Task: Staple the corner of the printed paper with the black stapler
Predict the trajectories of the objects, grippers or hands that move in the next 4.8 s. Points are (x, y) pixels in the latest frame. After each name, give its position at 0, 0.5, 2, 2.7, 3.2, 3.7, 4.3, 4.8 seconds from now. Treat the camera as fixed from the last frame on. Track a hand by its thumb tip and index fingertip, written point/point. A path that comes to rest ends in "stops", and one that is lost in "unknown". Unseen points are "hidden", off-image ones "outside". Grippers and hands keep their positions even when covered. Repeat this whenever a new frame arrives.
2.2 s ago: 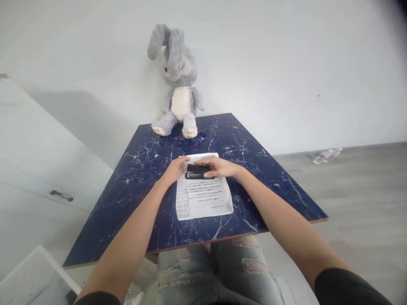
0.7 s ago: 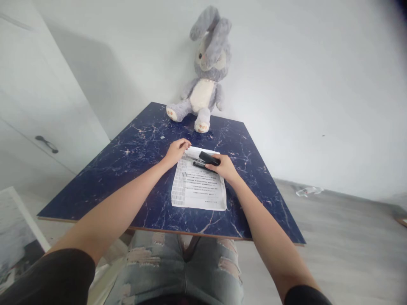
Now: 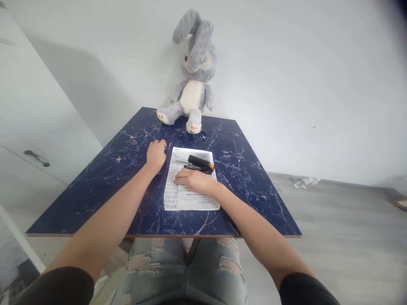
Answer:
left hand: (163, 150)/(168, 148) (175, 148)/(181, 146) (189, 156)/(190, 154) (189, 162)/(188, 161) (190, 162)/(189, 161) (190, 161)/(189, 161) (191, 161)/(189, 161) (188, 163)/(186, 162)
right hand: (183, 182)/(173, 187) (229, 149)/(227, 148) (200, 167)/(197, 155) stops

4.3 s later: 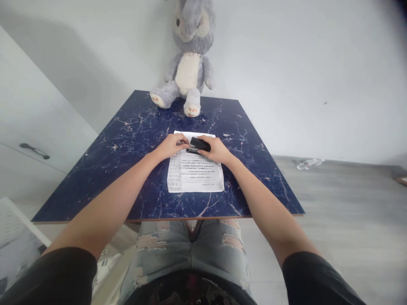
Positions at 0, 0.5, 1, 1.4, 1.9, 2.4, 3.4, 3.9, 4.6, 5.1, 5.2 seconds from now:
black stapler: (199, 147) (199, 146) (202, 147) (198, 148) (224, 131) (228, 137) (231, 151) (234, 156) (228, 157) (225, 158) (224, 158)
printed paper: (195, 164) (195, 164) (195, 164) (195, 164) (197, 163) (196, 158) (189, 148) (184, 143) stops
left hand: (190, 146)/(188, 146) (187, 147)/(185, 147) (184, 147)/(184, 142) (188, 147)/(188, 143) (177, 136)/(177, 135) (176, 135)/(175, 134) (169, 120)/(169, 122) (161, 118)/(162, 120) stops
right hand: (200, 151)/(195, 140) (200, 151)/(196, 141) (200, 152)/(197, 142) (196, 152)/(194, 143) (219, 126)/(222, 121) (223, 135)/(226, 130) (229, 156)/(220, 152) (230, 161)/(225, 158) (223, 165)/(221, 162) (221, 166)/(217, 162) (219, 167)/(214, 161)

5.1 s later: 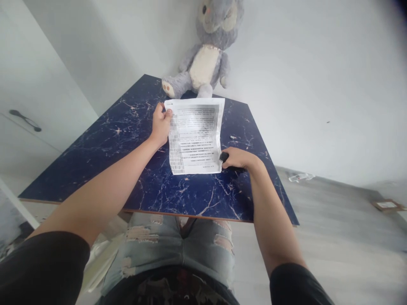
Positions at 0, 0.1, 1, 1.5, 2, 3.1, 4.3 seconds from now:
black stapler: (230, 160) (229, 160) (211, 151) (199, 159) (237, 176) (237, 176) (203, 158)
printed paper: (195, 136) (194, 138) (195, 156) (196, 160) (229, 173) (163, 162) (197, 164)
left hand: (172, 107)/(171, 107) (172, 107)/(171, 108) (193, 143)/(199, 143) (185, 129)/(192, 129) (183, 127)/(189, 125) (109, 91)/(111, 113) (185, 135)/(190, 131)
right hand: (225, 167)/(221, 162) (223, 168)/(217, 161) (207, 150)/(211, 150) (197, 163)/(194, 161) (242, 158)/(231, 154) (160, 132)/(161, 122) (207, 160)/(200, 154)

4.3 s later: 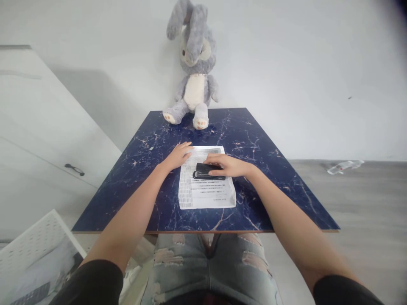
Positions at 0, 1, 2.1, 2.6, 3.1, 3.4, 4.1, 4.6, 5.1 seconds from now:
black stapler: (209, 172) (209, 171) (205, 151) (207, 159) (209, 160) (210, 160) (205, 159) stops
left hand: (190, 153)/(194, 148) (189, 142)/(200, 151) (193, 147)/(194, 147) (187, 144)/(190, 140) (205, 161)/(198, 154) (163, 139)/(163, 136) (184, 146)/(188, 145) (195, 157)/(195, 152) (193, 160)/(194, 158)
right hand: (211, 174)/(204, 169) (222, 175)/(210, 169) (213, 154)/(202, 149) (204, 164)/(204, 153) (204, 159)/(199, 157) (229, 143)/(232, 144) (202, 163)/(201, 153) (203, 163)/(203, 157) (204, 163)/(203, 158)

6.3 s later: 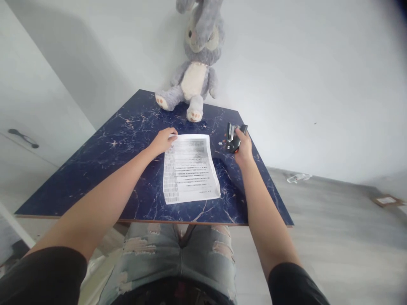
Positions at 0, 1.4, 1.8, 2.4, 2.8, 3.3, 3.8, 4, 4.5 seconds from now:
black stapler: (235, 138) (223, 167) (221, 168) (214, 170) (231, 172) (194, 164) (227, 174) stops
printed paper: (190, 169) (190, 160) (187, 162) (182, 162) (183, 165) (183, 175) (217, 185) (216, 185) (167, 172)
left hand: (176, 138)/(178, 137) (172, 131)/(173, 131) (172, 132)/(174, 132) (171, 132)/(174, 131) (173, 134)/(175, 133) (177, 140)/(178, 140) (173, 129)/(174, 132) (168, 124)/(170, 131) (101, 104)/(104, 122)
right hand: (233, 129)/(231, 131) (221, 175)/(212, 168) (218, 175)/(211, 168) (210, 179)/(209, 173) (224, 177)/(219, 172) (186, 164)/(188, 161) (217, 164)/(216, 164) (219, 150)/(220, 143) (169, 139)/(171, 131)

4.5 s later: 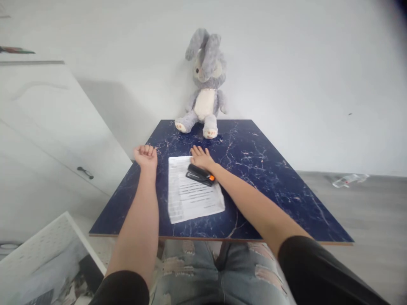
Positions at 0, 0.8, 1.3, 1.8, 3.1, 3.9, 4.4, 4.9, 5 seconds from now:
black stapler: (200, 175) (200, 175) (225, 183) (233, 169) (226, 170) (221, 155) (214, 163) (218, 161) (218, 160)
printed paper: (193, 189) (218, 195) stops
left hand: (138, 140)/(140, 153) (187, 146)/(185, 155) (206, 164)/(204, 158) (213, 152)/(216, 159) (219, 165)/(220, 160) (209, 151)/(210, 150) (195, 143)/(203, 148) (199, 144)/(203, 148) (198, 145)/(203, 149)
right hand: (190, 158)/(190, 150) (215, 164)/(213, 155) (216, 179)/(221, 178) (234, 156)/(228, 155) (218, 168)/(223, 166) (231, 155)/(222, 166) (225, 161)/(221, 168) (219, 174)/(218, 163) (220, 175)/(219, 155)

